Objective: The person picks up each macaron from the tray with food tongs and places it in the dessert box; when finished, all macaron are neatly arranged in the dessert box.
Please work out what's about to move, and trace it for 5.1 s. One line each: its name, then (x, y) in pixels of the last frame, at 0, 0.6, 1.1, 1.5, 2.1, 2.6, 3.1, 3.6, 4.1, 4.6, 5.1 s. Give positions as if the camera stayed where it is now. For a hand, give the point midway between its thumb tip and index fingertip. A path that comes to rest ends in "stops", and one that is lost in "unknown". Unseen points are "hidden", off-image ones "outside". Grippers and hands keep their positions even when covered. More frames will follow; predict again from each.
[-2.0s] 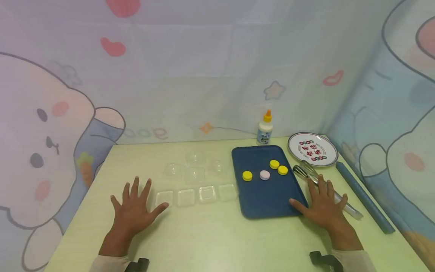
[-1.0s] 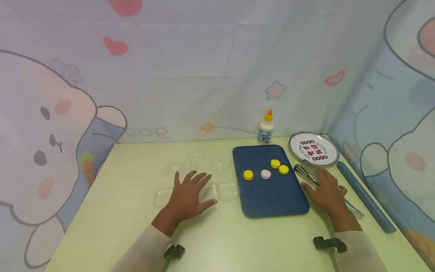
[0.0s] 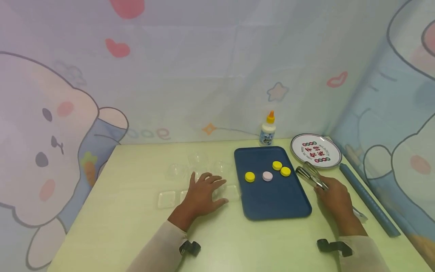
metal food tongs: (328, 190) (329, 189) (328, 186) (318, 184) (314, 186) (313, 187) (314, 187) (312, 185) (303, 185) (291, 186) (279, 188)
yellow macaron: (285, 172) (285, 172) (285, 172) (285, 172) (285, 172) (285, 172) (291, 169) (288, 166) (276, 167) (264, 170) (251, 173)
right hand: (310, 179) (313, 182) (315, 180) (305, 178) (299, 180) (298, 181) (299, 180) (298, 179) (289, 178) (277, 179) (266, 182)

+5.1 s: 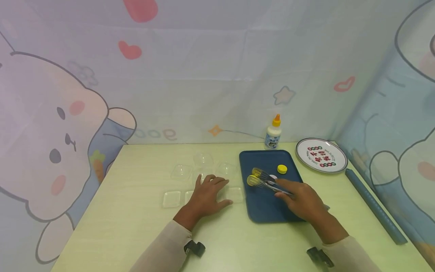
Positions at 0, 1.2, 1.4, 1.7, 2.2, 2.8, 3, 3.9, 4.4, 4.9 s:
metal food tongs: (284, 190) (266, 196) (265, 197) (264, 196) (263, 196) (269, 192) (275, 190) (304, 185) stops
yellow macaron: (256, 175) (237, 188) (236, 188) (235, 188) (234, 190) stops
right hand: (271, 185) (252, 191) (251, 192) (250, 192) (249, 192) (255, 188) (261, 185) (290, 175) stops

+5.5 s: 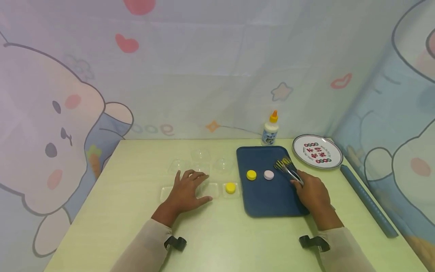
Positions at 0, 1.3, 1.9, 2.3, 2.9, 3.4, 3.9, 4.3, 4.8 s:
metal food tongs: (301, 182) (301, 183) (302, 183) (302, 183) (297, 180) (291, 179) (283, 178) (273, 178) (262, 183)
yellow macaron: (283, 163) (283, 164) (283, 164) (283, 164) (278, 161) (271, 160) (261, 160) (250, 161) (237, 168)
right hand: (289, 173) (288, 174) (288, 174) (288, 174) (284, 171) (277, 169) (270, 168) (261, 170) (249, 177)

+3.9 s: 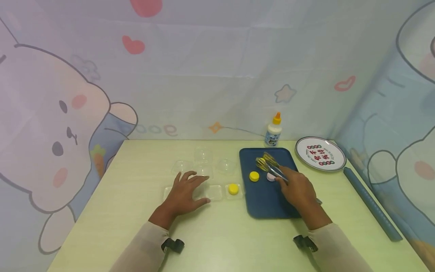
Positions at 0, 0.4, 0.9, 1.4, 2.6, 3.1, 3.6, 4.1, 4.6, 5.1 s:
metal food tongs: (285, 179) (276, 179) (265, 184) (253, 189) (242, 195) (242, 195) (247, 194) (260, 190) (273, 188) (280, 188)
yellow macaron: (264, 161) (253, 163) (240, 169) (226, 177) (215, 186) (215, 187) (214, 191) stops
left hand: (208, 185) (208, 184) (208, 184) (208, 184) (208, 185) (208, 185) (207, 185) (202, 185) (192, 185) (190, 185)
right hand: (273, 170) (264, 172) (252, 178) (241, 183) (230, 190) (231, 189) (235, 187) (246, 185) (257, 181) (267, 178)

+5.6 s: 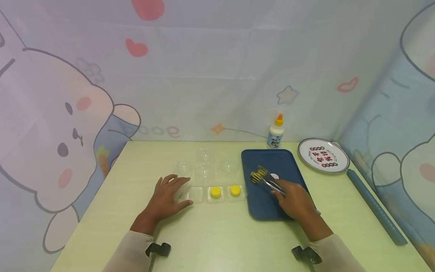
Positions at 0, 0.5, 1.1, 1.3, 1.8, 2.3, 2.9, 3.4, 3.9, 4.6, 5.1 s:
metal food tongs: (282, 191) (282, 191) (282, 191) (282, 191) (282, 190) (276, 187) (262, 187) (249, 187) (239, 191) (226, 194) (222, 196)
yellow macaron: (257, 177) (258, 176) (259, 175) (259, 175) (258, 174) (252, 170) (237, 171) (223, 173) (213, 178) (199, 184) (197, 188)
right hand: (269, 183) (269, 183) (269, 183) (269, 183) (268, 183) (263, 179) (248, 180) (236, 181) (227, 185) (215, 189) (211, 192)

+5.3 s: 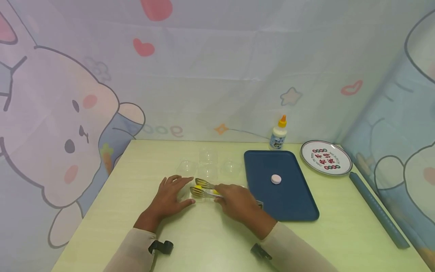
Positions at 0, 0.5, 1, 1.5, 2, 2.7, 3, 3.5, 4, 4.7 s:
metal food tongs: (223, 196) (221, 197) (222, 196) (224, 196) (225, 196) (247, 192) (257, 191) (280, 192) (297, 194) (302, 195)
left hand: (194, 186) (194, 186) (193, 186) (188, 185) (185, 185) (176, 185) stops
right hand: (213, 192) (212, 192) (212, 191) (214, 190) (215, 189) (235, 184) (245, 183) (266, 184) (282, 183) (286, 184)

